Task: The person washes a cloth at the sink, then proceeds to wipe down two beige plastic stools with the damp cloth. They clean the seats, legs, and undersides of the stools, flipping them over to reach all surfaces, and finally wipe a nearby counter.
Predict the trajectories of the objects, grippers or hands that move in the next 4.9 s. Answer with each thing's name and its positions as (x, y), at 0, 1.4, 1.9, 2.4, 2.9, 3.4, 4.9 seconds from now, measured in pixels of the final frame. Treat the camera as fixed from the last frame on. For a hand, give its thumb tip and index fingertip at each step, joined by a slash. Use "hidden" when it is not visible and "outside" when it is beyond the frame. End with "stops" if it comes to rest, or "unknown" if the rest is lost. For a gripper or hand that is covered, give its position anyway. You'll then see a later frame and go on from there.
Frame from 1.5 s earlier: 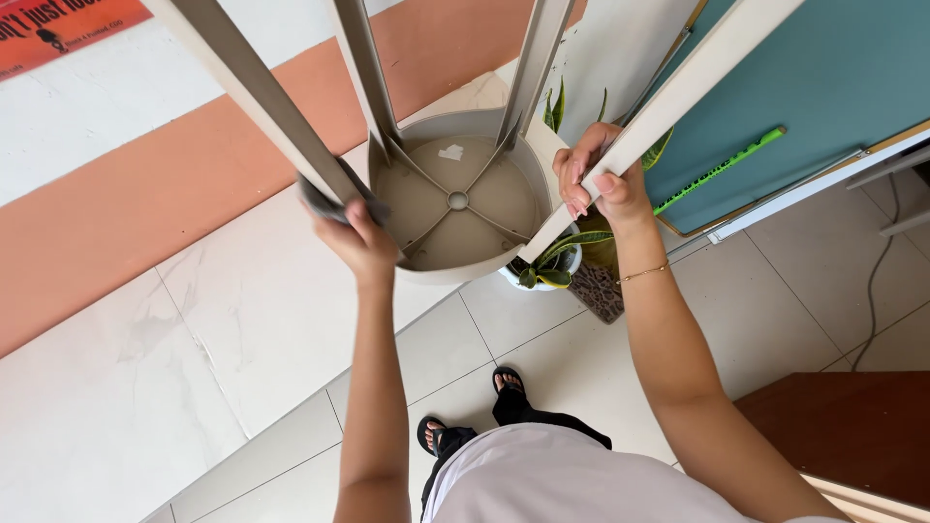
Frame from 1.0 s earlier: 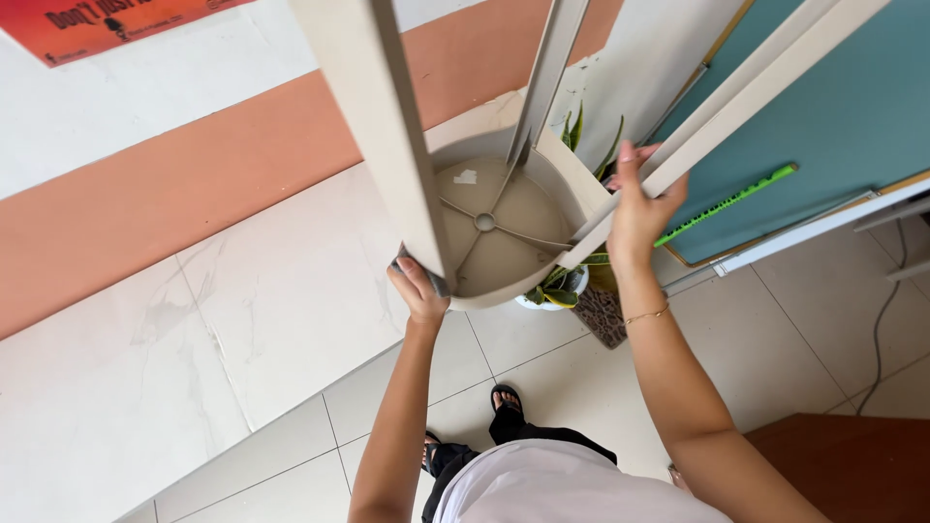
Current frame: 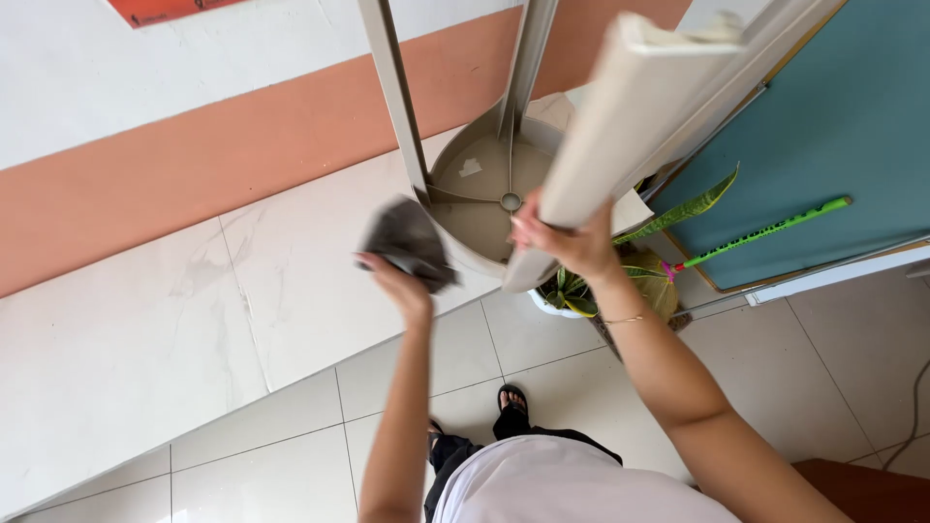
beige plastic stool: (509, 189) (519, 188) (522, 189) (522, 193) (519, 185) (539, 193) (498, 188)
gray cloth: (410, 244) (384, 106) (422, 231) (349, 108) (431, 264) (416, 243) (399, 309)
left hand: (365, 258)/(381, 240) (420, 79)/(416, 74) (440, 208)/(425, 199) (422, 147)/(412, 129) (434, 267)/(432, 258) (444, 237)/(429, 229) (387, 323)/(400, 306)
right hand: (521, 218)/(526, 213) (647, 225)/(632, 219) (651, 212)/(641, 207) (652, 211)/(647, 201) (658, 198)/(648, 179) (636, 208)/(633, 201) (448, 268)/(536, 176)

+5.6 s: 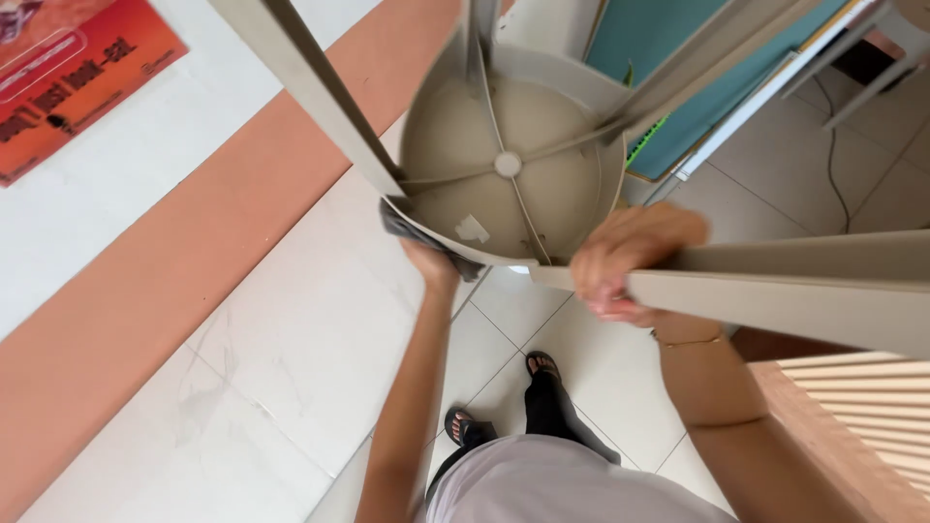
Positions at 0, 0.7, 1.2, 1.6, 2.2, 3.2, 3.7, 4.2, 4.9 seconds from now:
beige plastic stool: (509, 163) (517, 155) (540, 172) (572, 178) (589, 168) (527, 166) (461, 161) (455, 170) (455, 170)
gray cloth: (421, 237) hidden hidden (543, 284) hidden (418, 180) (346, 197) (405, 318) outside
left hand: (383, 232)/(397, 209) (423, 171)/(436, 147) (429, 185)/(441, 159) (441, 197)/(451, 173) (456, 142)/(461, 119) (406, 154)/(419, 137) (370, 204)/(367, 193) (374, 341)/(376, 306) outside
right hand: (575, 318)/(588, 304) (791, 69)/(756, 101) (797, 126)/(767, 142) (821, 120)/(795, 129) (854, 125)/(831, 128) (675, 103)/(666, 101) (608, 71)/(590, 72) (535, 272)/(525, 273) outside

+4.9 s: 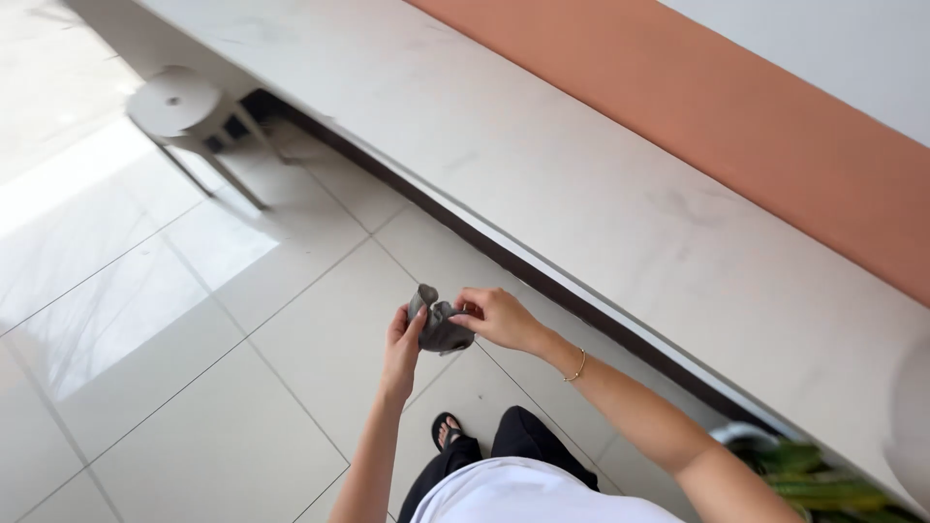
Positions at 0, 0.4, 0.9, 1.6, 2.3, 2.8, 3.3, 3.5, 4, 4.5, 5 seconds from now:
beige plastic stool: (182, 116) (182, 116) (182, 116) (182, 116) (182, 116) (176, 169) (169, 243) (62, 285) (54, 395) (190, 446) outside
gray cloth: (440, 324) (288, 263) (89, 114) (165, 86) (112, 162) (87, 200) (48, 259) (25, 293) outside outside outside
left hand: (422, 305)/(429, 299) (264, 249)/(272, 249) (84, 125)/(100, 127) (116, 69)/(130, 78) (159, 93)/(168, 110) unknown
right hand: (452, 308)/(461, 304) (284, 247)/(288, 237) (57, 83)/(76, 85) (163, 67)/(169, 74) (122, 160)/(140, 164) unknown

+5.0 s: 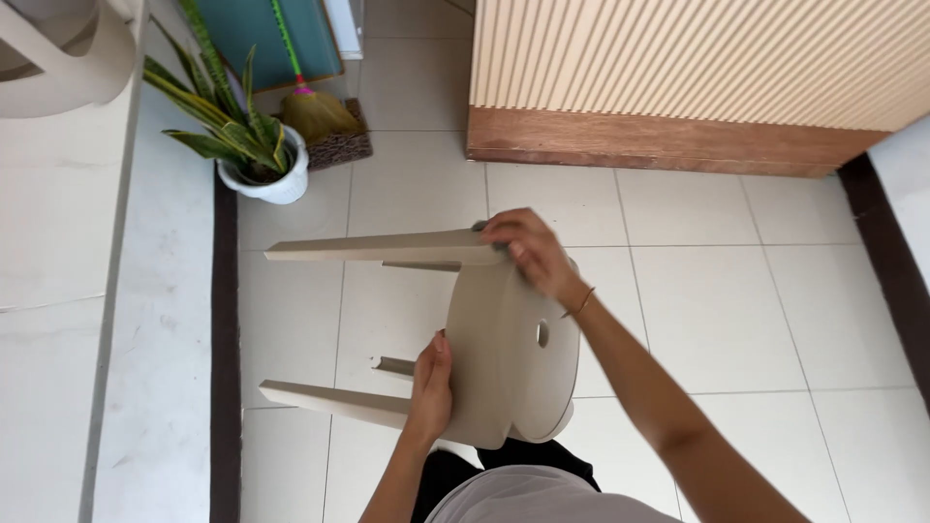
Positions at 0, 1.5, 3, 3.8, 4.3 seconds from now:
beige plastic stool: (487, 337) (406, 83) (434, 49) (451, 38) (446, 77)
gray cloth: (487, 230) (382, 55) hidden outside (416, 55)
left hand: (439, 341)/(462, 335) (386, 111)/(398, 141) (433, 91)/(433, 108) (460, 66)/(448, 84) (441, 91)/(446, 109)
right hand: (512, 236)/(488, 233) (400, 47)/(395, 56) unknown

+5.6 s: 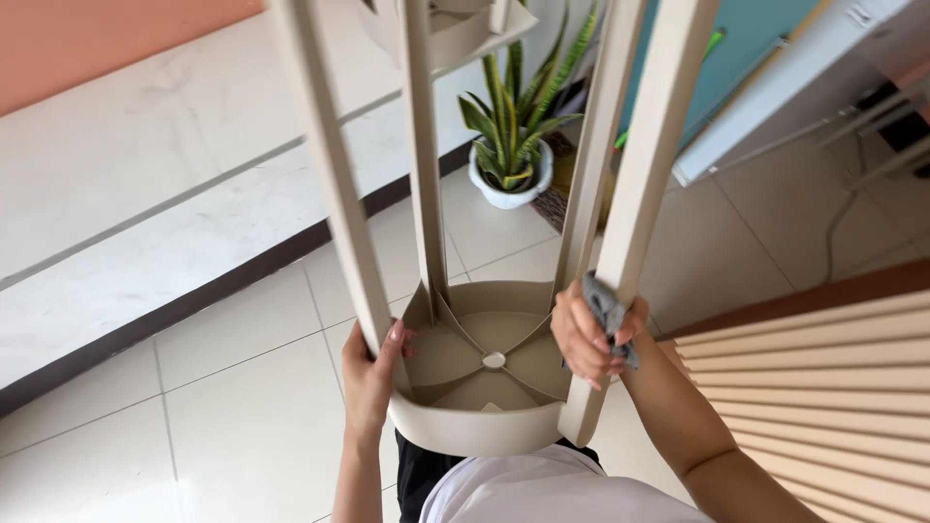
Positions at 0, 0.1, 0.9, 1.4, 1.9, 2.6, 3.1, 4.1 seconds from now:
beige plastic stool: (491, 349) (443, 330) (158, 82) (179, 54) (187, 63) (184, 64) (184, 64) (158, 49)
gray cloth: (607, 317) (525, 308) outside (313, 8) (303, 125) (242, 110) (235, 125) (261, 130)
left hand: (391, 322)/(401, 330) (328, 335)/(338, 340) (65, 111)/(80, 124) (140, 101)/(132, 99) (147, 164)/(157, 121) (170, 173)/(166, 140) (183, 168)/(167, 134) outside/(109, 77)
right hand: (627, 340)/(611, 347) (544, 327)/(527, 328) outside outside (301, 139)/(309, 115) (248, 110)/(238, 103) (219, 130)/(224, 127) (255, 150)/(281, 122)

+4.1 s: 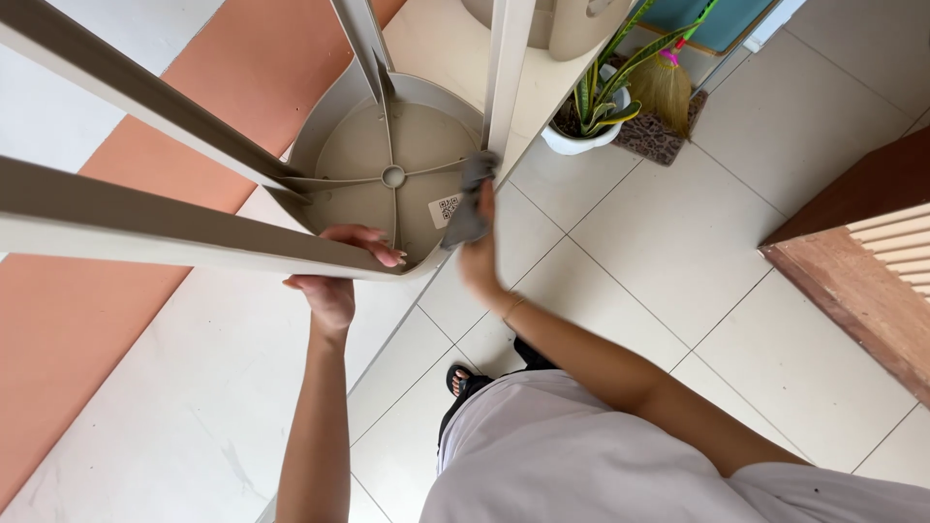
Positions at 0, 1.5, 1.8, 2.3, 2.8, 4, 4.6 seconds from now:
beige plastic stool: (392, 171) (357, 186) (355, 182) (390, 163) (393, 176) (405, 183) (402, 175)
gray cloth: (469, 203) (362, 321) (378, 274) (396, 317) (336, 319) (323, 261) (404, 278)
left hand: (282, 286)/(368, 231) (335, 322)/(348, 301) (383, 300)/(381, 268) (382, 345)/(373, 324) (331, 334)/(336, 292) (342, 243)/(294, 246) (422, 265)/(407, 250)
right hand: (468, 228)/(491, 186) (368, 271)/(365, 210) (345, 296)/(318, 237) (422, 254)/(405, 224) (425, 271)/(417, 257) (449, 303)/(423, 264) (466, 283)/(437, 265)

